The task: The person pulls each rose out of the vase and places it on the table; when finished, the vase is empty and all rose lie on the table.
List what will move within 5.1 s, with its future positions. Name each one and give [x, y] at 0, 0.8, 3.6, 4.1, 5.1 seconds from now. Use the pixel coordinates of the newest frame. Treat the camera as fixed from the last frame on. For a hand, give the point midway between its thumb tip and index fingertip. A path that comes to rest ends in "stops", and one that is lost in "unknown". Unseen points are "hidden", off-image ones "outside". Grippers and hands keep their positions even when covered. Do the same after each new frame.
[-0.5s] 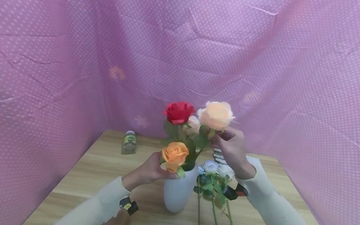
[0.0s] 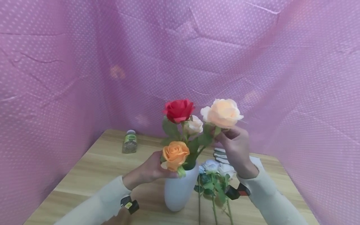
peach rose: [223, 114] [204, 131] [285, 160] [243, 176] [241, 173]
right hand: [212, 130] [192, 143] [276, 166] [239, 187] [250, 174]

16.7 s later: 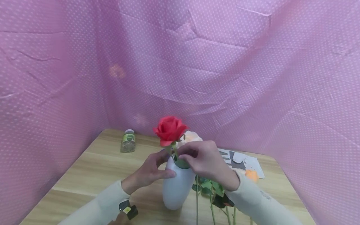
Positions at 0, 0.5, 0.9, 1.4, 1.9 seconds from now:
red rose: [170, 130] [180, 126] [199, 115] [233, 103] [277, 88]
left hand: [175, 160] [174, 161] [175, 161] [177, 169] [177, 168]
right hand: [176, 155] [175, 154] [184, 143] [208, 136] [237, 120]

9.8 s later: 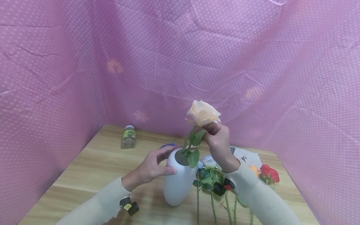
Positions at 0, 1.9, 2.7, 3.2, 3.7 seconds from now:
pale cream rose: [203, 114] hidden hidden [287, 182] hidden

